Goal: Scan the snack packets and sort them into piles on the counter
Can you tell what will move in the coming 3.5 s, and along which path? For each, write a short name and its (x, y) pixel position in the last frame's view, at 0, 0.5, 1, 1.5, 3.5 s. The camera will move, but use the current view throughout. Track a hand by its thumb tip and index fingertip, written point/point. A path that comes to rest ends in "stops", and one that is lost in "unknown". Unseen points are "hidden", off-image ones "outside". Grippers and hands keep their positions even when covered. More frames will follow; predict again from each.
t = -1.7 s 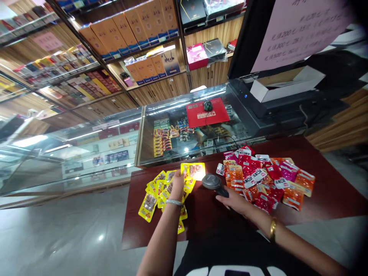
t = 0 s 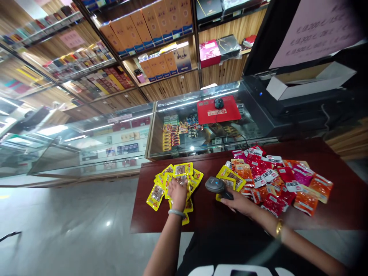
yellow snack packet: (168, 175) (170, 173) (205, 174) (230, 176) (230, 176)
left hand: (186, 180)/(177, 179) (182, 169)/(175, 168) (205, 177)/(200, 172) (195, 185)/(188, 180) (201, 175)/(202, 174)
right hand: (220, 201)/(218, 193) (223, 199)/(220, 189) (221, 194)/(218, 185) (220, 197)/(218, 190) (222, 203)/(217, 193)

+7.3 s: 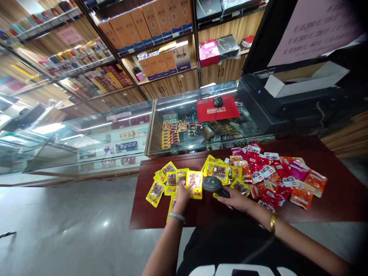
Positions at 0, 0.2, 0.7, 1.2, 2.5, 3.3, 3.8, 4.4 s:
handheld barcode scanner: (214, 186) (212, 186) (210, 188) (209, 188) (212, 184) (207, 191) (212, 188) (193, 181)
yellow snack packet: (194, 184) (214, 172) (214, 172) (214, 172) hidden hidden hidden hidden
yellow snack packet: (182, 178) (182, 178) (186, 181) (193, 174) hidden hidden hidden hidden
yellow snack packet: (171, 181) (171, 181) (171, 181) (171, 181) (194, 180) hidden hidden hidden
yellow snack packet: (173, 207) (173, 207) (173, 207) (173, 207) (173, 207) (183, 199) (197, 178) hidden
left hand: (195, 186)/(191, 183) (202, 184)/(198, 180) (185, 182)/(181, 182) (189, 177)/(188, 177) (195, 182)/(195, 182) (184, 196)/(180, 195) (202, 183)/(198, 178) (169, 175)/(164, 169)
right hand: (218, 199)/(216, 193) (216, 200)/(213, 193) (213, 200)/(211, 194) (214, 201)/(210, 193) (214, 196)/(212, 187) (211, 205)/(208, 196) (216, 201)/(212, 191) (195, 192)/(194, 186)

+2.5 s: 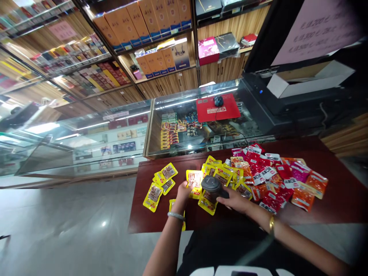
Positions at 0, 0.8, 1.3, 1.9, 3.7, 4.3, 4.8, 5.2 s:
handheld barcode scanner: (213, 187) (208, 194) (213, 191) (193, 184) (197, 187) (197, 190) (207, 185) (212, 183)
yellow snack packet: (174, 209) (184, 204) (199, 184) hidden hidden hidden hidden hidden
yellow snack packet: (167, 173) (167, 173) (167, 173) (167, 172) (180, 174) (194, 176) hidden hidden
yellow snack packet: (153, 196) (153, 196) (153, 196) (153, 196) (153, 196) (158, 199) (186, 179) (190, 179)
left hand: (196, 185)/(195, 184) (184, 198)/(180, 197) (203, 186)/(199, 180) (168, 177)/(163, 171) (179, 173)/(175, 173) (161, 194)/(154, 194) (185, 173)/(185, 176) (191, 169)/(191, 172)
right hand: (216, 199)/(213, 190) (213, 209)/(209, 199) (218, 205)/(213, 194) (196, 195)/(195, 188) (199, 198)/(197, 191) (201, 203)/(198, 195) (210, 199)/(207, 189) (214, 196)/(211, 186)

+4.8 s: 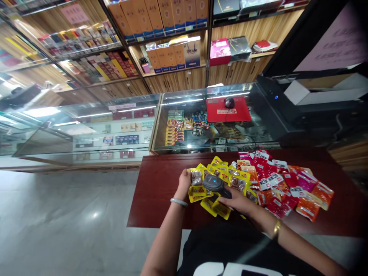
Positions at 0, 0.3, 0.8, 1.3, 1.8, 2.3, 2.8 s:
handheld barcode scanner: (216, 185) (221, 184) (223, 186) (215, 191) (209, 196) (212, 191) (219, 185)
yellow snack packet: (198, 193) (198, 193) (195, 192) (190, 193) (183, 192) (167, 179) (165, 177)
yellow snack packet: hidden hidden hidden (207, 179) (207, 179) (207, 179) (199, 182)
left hand: (191, 171)/(191, 174) (197, 168)/(198, 170) (191, 188)/(186, 184) (183, 188)/(182, 190) (174, 191)/(172, 193) (167, 184)/(163, 182) (194, 183)/(191, 183)

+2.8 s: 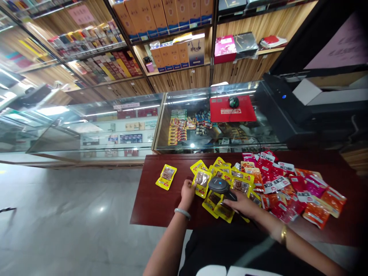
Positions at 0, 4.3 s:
handheld barcode scanner: (221, 187) (233, 190)
left hand: (196, 183)/(193, 184) (205, 172)/(202, 174)
right hand: (223, 200)/(220, 192) (235, 205)/(231, 194)

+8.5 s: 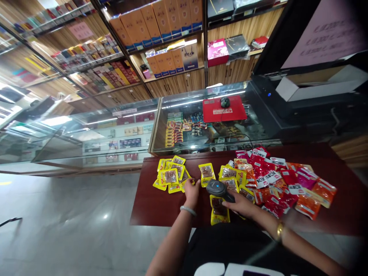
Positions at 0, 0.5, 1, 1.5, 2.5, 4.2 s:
handheld barcode scanner: (219, 190) (226, 182) (216, 185) (218, 188) (219, 196) (227, 192)
yellow snack packet: (207, 174) (205, 176) (181, 187) (168, 194) (168, 194) hidden
yellow snack packet: (219, 207) (219, 207) (219, 207) (219, 207) (186, 190) hidden
left hand: (199, 180)/(194, 180) (208, 182)/(203, 180) (185, 192)/(181, 191) (191, 196)/(189, 203) (177, 186)/(177, 188) (180, 183)/(170, 180)
right hand: (222, 203)/(218, 195) (227, 194)/(226, 187) (219, 197)/(216, 189) (221, 201)/(218, 191) (223, 209)/(218, 196) (230, 205)/(226, 195)

